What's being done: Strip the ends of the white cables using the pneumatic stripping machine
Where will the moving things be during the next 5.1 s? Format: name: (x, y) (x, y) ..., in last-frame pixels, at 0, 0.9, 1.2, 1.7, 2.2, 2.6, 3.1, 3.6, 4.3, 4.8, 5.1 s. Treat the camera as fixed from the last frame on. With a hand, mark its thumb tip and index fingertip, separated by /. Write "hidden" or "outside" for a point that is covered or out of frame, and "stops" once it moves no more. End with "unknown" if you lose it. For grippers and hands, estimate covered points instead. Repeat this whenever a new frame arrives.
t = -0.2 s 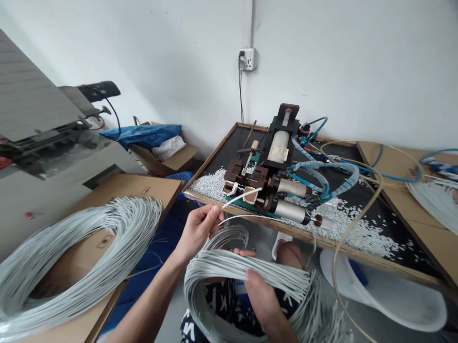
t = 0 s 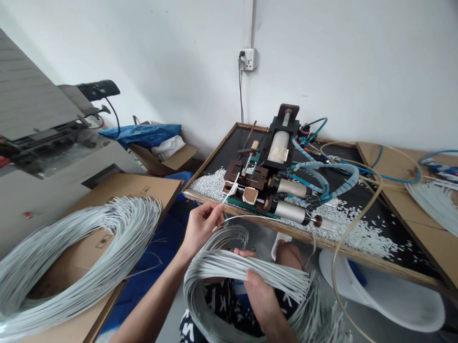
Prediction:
bundle of white cables: (240, 267) (240, 267) (240, 267) (240, 266) (260, 271) (261, 273) (240, 268) stops
single white cable: hidden hidden hidden hidden hidden hidden (235, 215) (225, 203) (228, 209) stops
left hand: (225, 206)/(223, 217) (230, 208)/(230, 220) (230, 207)/(231, 220) (230, 209)/(231, 217) (253, 261)/(261, 255) (253, 263)/(254, 266) (222, 224)/(229, 224) (218, 213)/(222, 214) (225, 219)/(227, 225) stops

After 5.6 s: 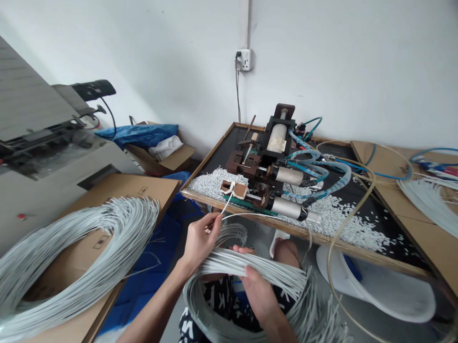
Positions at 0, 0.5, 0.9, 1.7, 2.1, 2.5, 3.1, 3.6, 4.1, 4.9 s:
bundle of white cables: (238, 263) (255, 266) (254, 265) (238, 264) (238, 263) (238, 263) (238, 263) (238, 263) (257, 269) (240, 273)
single white cable: hidden hidden hidden (224, 203) (226, 205) (225, 205) (223, 204) (223, 205) (255, 258) hidden
left hand: (221, 217)/(223, 221) (244, 254)/(251, 250) (242, 249)/(243, 253) (215, 212)/(219, 213) (220, 214)/(222, 216) (219, 215)/(222, 217) (217, 213)/(219, 215) (216, 215)/(219, 218) (241, 256)/(252, 254) (234, 227)/(235, 225)
right hand: (248, 266)/(242, 251) (248, 262)/(242, 250) (247, 261)/(242, 250) (249, 264)/(241, 251) (248, 263)/(241, 250) (249, 263)/(242, 250) (249, 263)/(242, 250) (249, 262)/(243, 250) (246, 264)/(242, 251) (249, 274)/(241, 263)

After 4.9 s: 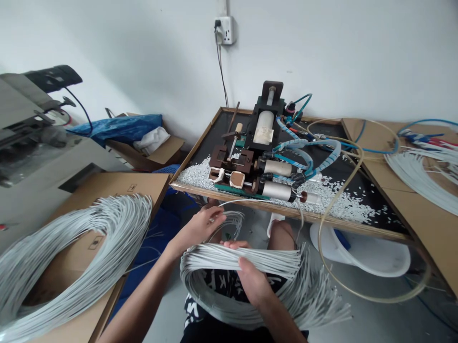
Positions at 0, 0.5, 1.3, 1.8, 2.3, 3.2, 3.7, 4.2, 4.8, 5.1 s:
bundle of white cables: (233, 258) (231, 254) (231, 253) (233, 253) (232, 252) (231, 254) (232, 254) (230, 256) (251, 260) (249, 257)
single white cable: hidden hidden (228, 213) (225, 213) (226, 213) (218, 192) (217, 190) (217, 192) hidden hidden
left hand: (225, 216)/(227, 214) (214, 216)/(217, 216) (215, 215)/(217, 220) (217, 216)/(213, 222) (214, 213)/(221, 215) (218, 200)/(220, 209) (217, 197)/(220, 207) (218, 200)/(221, 203) (239, 261)/(246, 254) (237, 251)/(238, 257)

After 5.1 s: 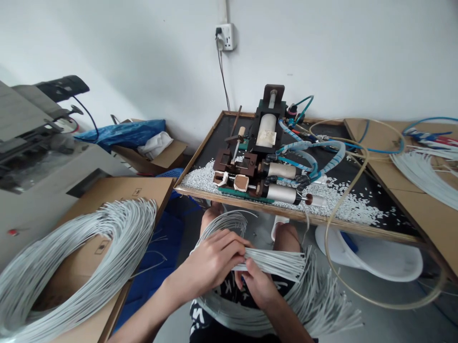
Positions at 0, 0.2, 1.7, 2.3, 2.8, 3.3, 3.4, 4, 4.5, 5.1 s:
bundle of white cables: (256, 261) (254, 260) (235, 258) (237, 258) (253, 260) (235, 260) stops
single white cable: hidden hidden (221, 192) (234, 210) hidden hidden hidden hidden hidden hidden
left hand: (243, 255)/(245, 260) (240, 250)/(242, 256) (220, 200)/(222, 206) (222, 217)/(229, 212) (241, 253)/(248, 251) (213, 211)/(220, 211) (211, 205)/(219, 209) (217, 205)/(219, 205) (215, 206)/(218, 208) (214, 207)/(217, 209)
right hand: (246, 257)/(238, 258) (244, 255)/(237, 253) (242, 254)/(235, 246) (244, 254)/(234, 245) (243, 257)/(237, 251) (243, 254)/(233, 246) stops

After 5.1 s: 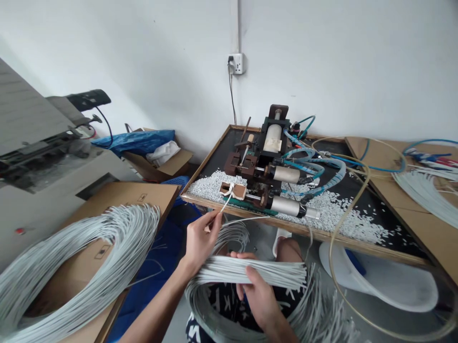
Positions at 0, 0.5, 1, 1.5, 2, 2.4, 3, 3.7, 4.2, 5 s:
bundle of white cables: (239, 271) (247, 269) (241, 272) (240, 269) (245, 262) (243, 264) (240, 271) (239, 272) (240, 272) (243, 267)
single white cable: (225, 205) (253, 245) hidden hidden hidden hidden hidden hidden hidden hidden
single white cable: hidden hidden (245, 222) (248, 234) (244, 231) (251, 226) (230, 205) (227, 205) (229, 213) hidden
left hand: (220, 216)/(223, 218) (241, 249)/(247, 247) (236, 220)/(233, 232) (238, 238)/(236, 241) (235, 232)/(231, 236) (239, 226)/(235, 235) (229, 215)/(228, 220) (227, 213)/(226, 220) (229, 225)/(229, 236) (232, 227)/(237, 225)

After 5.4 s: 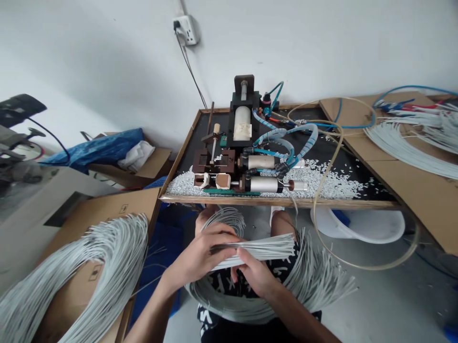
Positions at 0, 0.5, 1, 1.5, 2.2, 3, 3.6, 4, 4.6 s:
bundle of white cables: (242, 252) (229, 256) (228, 262) (228, 262) (228, 262) (243, 256) (227, 260) stops
single white cable: hidden (222, 206) (204, 200) (205, 201) (203, 201) hidden hidden hidden hidden
left hand: (235, 250)/(244, 243) (209, 219)/(217, 223) (201, 210)/(208, 213) (205, 210)/(209, 216) (203, 210)/(209, 212) (234, 246)/(242, 248) (184, 215)/(197, 214) (201, 209)/(206, 212) (204, 205)/(208, 211)

